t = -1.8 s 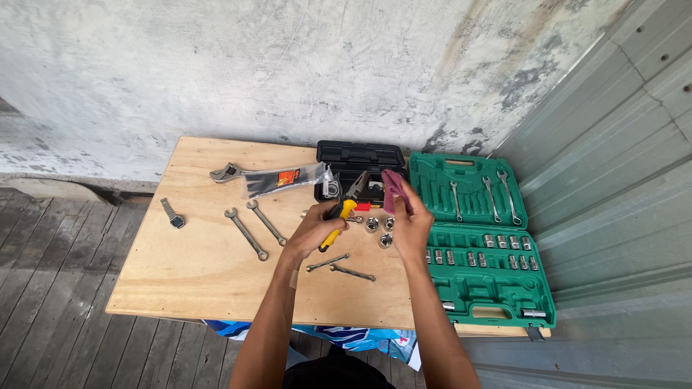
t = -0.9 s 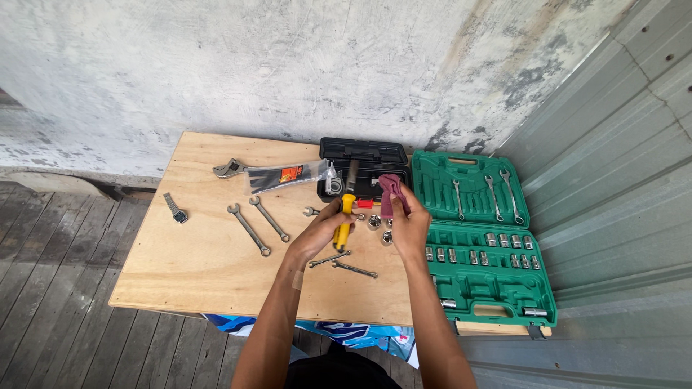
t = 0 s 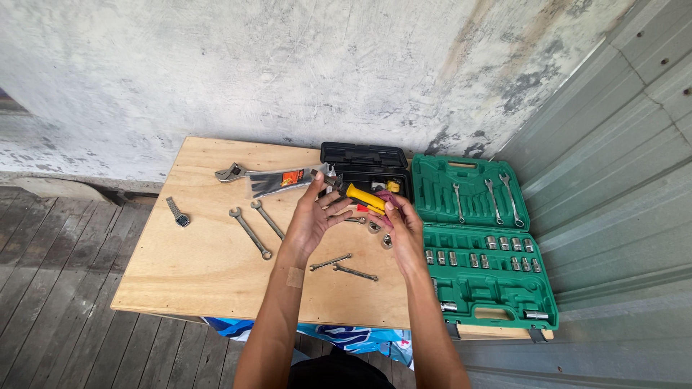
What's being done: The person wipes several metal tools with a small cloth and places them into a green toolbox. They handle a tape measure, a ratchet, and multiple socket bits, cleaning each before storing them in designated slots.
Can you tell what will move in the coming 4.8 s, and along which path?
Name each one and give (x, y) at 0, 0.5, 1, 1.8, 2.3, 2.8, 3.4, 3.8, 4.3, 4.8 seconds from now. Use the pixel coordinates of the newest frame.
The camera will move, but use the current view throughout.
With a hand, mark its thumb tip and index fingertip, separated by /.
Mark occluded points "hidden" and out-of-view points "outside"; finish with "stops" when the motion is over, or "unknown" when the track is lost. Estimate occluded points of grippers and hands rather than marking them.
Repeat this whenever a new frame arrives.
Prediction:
yellow and black pliers: (355, 193) (344, 199) (344, 200) (343, 200) (333, 175) (327, 162) (323, 177) (318, 176) (312, 174) (312, 178)
small maroon cloth: (389, 206) (414, 200) (351, 194) (336, 194) (368, 164) (365, 157) (367, 162) (333, 163) (334, 167) (340, 169)
left hand: (316, 179)/(332, 184) (326, 188)/(335, 201) (333, 195)/(342, 197) (323, 196)/(332, 193) (315, 172)/(320, 156) (309, 156)/(316, 142) (304, 170)/(306, 162) (300, 175)/(299, 165) (295, 177)/(294, 158) (295, 180)/(297, 156)
right hand: (390, 202)/(381, 194) (421, 198)/(413, 192) (366, 211)/(361, 188) (349, 210)/(345, 190) (370, 180)/(374, 159) (369, 176)/(371, 156) (371, 172)/(374, 157) (343, 177)/(338, 159) (344, 182)/(338, 162) (347, 186)/(343, 164)

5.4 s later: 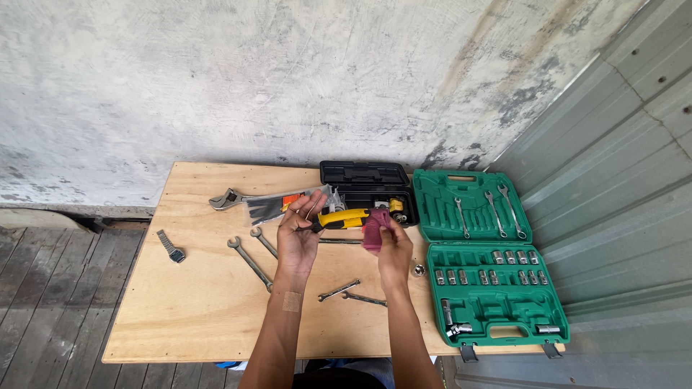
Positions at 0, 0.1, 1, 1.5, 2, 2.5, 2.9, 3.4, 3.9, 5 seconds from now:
yellow and black pliers: (330, 219) (333, 221) (333, 220) (342, 213) (353, 210) (350, 210) (350, 209) (345, 216) (369, 232) (376, 230)
small maroon cloth: (374, 228) (367, 236) (370, 206) (347, 202) (338, 199) (332, 209) (347, 211) (390, 231) (406, 217) (393, 222)
left hand: (308, 223)/(308, 198) (310, 223)/(311, 199) (310, 204)/(327, 202) (328, 203)/(340, 193) (328, 202)/(339, 194) (325, 203)/(337, 191) (327, 200)/(340, 188) (319, 199)/(334, 202) (356, 221)/(359, 205) (360, 219)/(378, 216)
right hand: (383, 227)/(380, 215) (379, 225)/(371, 215) (379, 214)/(375, 198) (357, 219)/(353, 197) (351, 224)/(342, 202) (344, 237)/(337, 215) (359, 232)/(351, 213) (400, 229)/(397, 219) (409, 222)/(406, 215) (399, 236)/(396, 215)

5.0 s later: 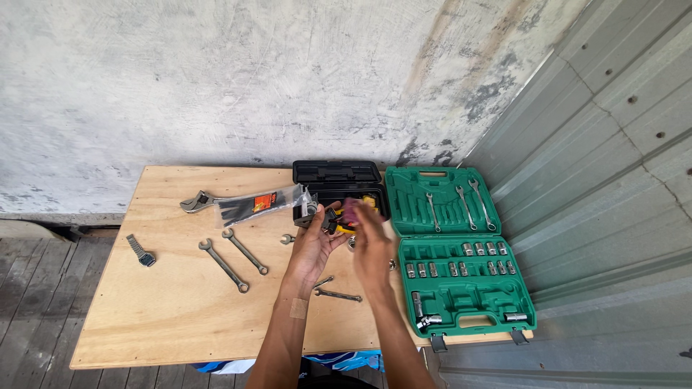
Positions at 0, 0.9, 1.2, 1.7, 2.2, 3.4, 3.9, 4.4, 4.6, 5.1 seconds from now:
yellow and black pliers: (335, 219) (307, 216) (308, 218) (308, 220) (294, 231) (330, 211) (362, 191) (358, 201) (355, 210) (350, 214)
small maroon cloth: (351, 211) (334, 211) (329, 210) (335, 205) (321, 220) (325, 268) stops
left hand: (319, 209)/(338, 206) (282, 206)/(304, 201) (286, 205)/(308, 202) (284, 206)/(306, 199) (270, 216)/(291, 214) (325, 187)/(331, 189) (365, 209)/(365, 176) (352, 207)/(352, 185) (346, 212)/(348, 194) (343, 217)/(344, 199)
right hand: (359, 224)/(354, 204) (340, 228)/(338, 206) (338, 226)/(333, 204) (345, 219)/(341, 197) (329, 230)/(326, 212) (326, 222)/(331, 192) (362, 192)/(366, 175) (377, 193)/(372, 181) (374, 201)/(371, 191) (370, 208)/(367, 198)

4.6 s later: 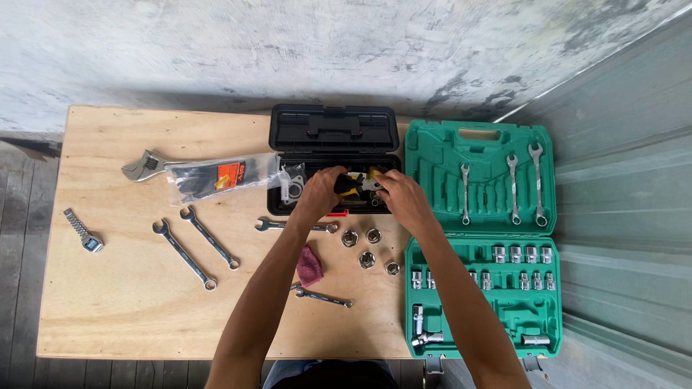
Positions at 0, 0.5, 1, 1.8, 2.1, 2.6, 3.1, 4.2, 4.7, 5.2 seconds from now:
yellow and black pliers: (355, 186) (350, 184) (347, 188) (349, 189) (349, 190) (338, 187) (323, 202) stops
small maroon cloth: (308, 266) (308, 266) (308, 266) (308, 266) (308, 266) (308, 266) (308, 266) hidden (301, 253) (303, 270)
silver combination wrench: (210, 238) (210, 238) (210, 238) (210, 238) (210, 238) (210, 238) (210, 238) (229, 244) (238, 247) (214, 254)
left hand: (340, 197)/(345, 170) (336, 199)/(340, 172) (331, 199)/(339, 175) (345, 197)/(343, 177) (345, 197)/(343, 180) (330, 191)/(329, 175) (202, 206)/(203, 198) (203, 229)/(205, 232) (200, 234)/(204, 239) (158, 253)/(163, 258)
right hand: (379, 193)/(376, 175) (374, 193)/(371, 177) (370, 199)/(370, 184) (361, 195)/(368, 182) (360, 199)/(370, 180) (354, 190)/(358, 172) (244, 207)/(241, 193) (251, 262)/(252, 252) (299, 261)/(314, 247) (305, 268)/(317, 266)

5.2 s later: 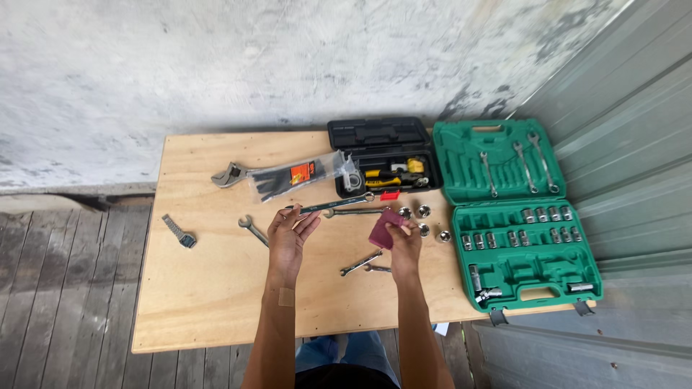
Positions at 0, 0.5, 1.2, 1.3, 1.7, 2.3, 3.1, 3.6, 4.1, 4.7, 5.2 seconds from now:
small maroon cloth: (387, 228) (352, 190) (342, 194) (374, 191) (357, 199) (399, 187) (407, 194) (430, 191) (340, 201) (347, 203) (330, 207)
silver combination wrench: (333, 204) (385, 184) (367, 189) (354, 193) (358, 195) (354, 197) (361, 199) (361, 194) (373, 192) (360, 201) (361, 198)
left hand: (296, 204)/(297, 211) (332, 181)/(333, 192) (306, 187)/(318, 195) (300, 193)/(314, 201) (305, 195)/(317, 203) (303, 193)/(319, 197) (299, 189)/(318, 181) (305, 190)/(324, 196) (313, 189)/(333, 195) (308, 194)/(328, 201) (304, 193)/(324, 198)
right hand: (389, 225)/(399, 222) (359, 202)/(356, 172) (354, 207)/(342, 186) (380, 203)/(376, 177) (364, 207)/(357, 185) (404, 201)/(406, 175) (407, 197)/(407, 182) (433, 191)/(434, 176) (353, 207)/(340, 191) (356, 209)/(349, 191) (340, 212)/(331, 196)

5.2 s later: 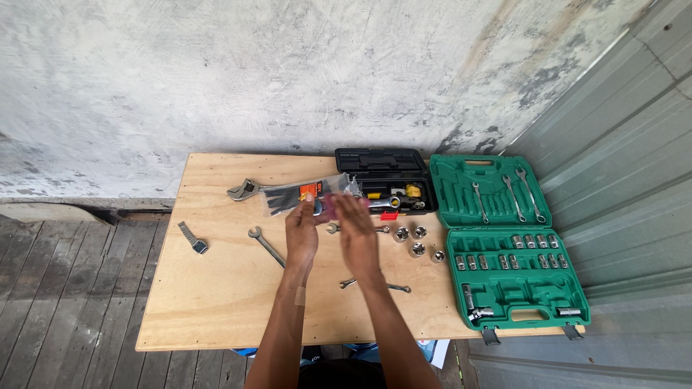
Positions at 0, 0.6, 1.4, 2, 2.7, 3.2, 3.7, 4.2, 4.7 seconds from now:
small maroon cloth: (333, 207) (362, 204) (396, 209) (408, 188) (370, 181) (390, 178) (349, 191) (354, 212) (373, 208)
silver combination wrench: (360, 204) (351, 205) (354, 190) (358, 189) (357, 201) (358, 188) (355, 197) (344, 183) (326, 192)
left hand: (310, 196)/(328, 203) (310, 195)/(327, 205) (328, 189)/(336, 190) (349, 200)/(361, 200) (350, 209)/(361, 206) (347, 207)/(351, 202) (348, 211)/(352, 199) (340, 207)/(340, 193) (339, 194)/(329, 187)
right hand: (341, 214)/(334, 199) (369, 214)/(365, 196) (400, 201)/(397, 195) (411, 192)/(413, 178) (376, 187)/(368, 171) (395, 189)/(400, 169) (363, 195)/(354, 179) (358, 220)/(354, 202) (372, 202)/(370, 196)

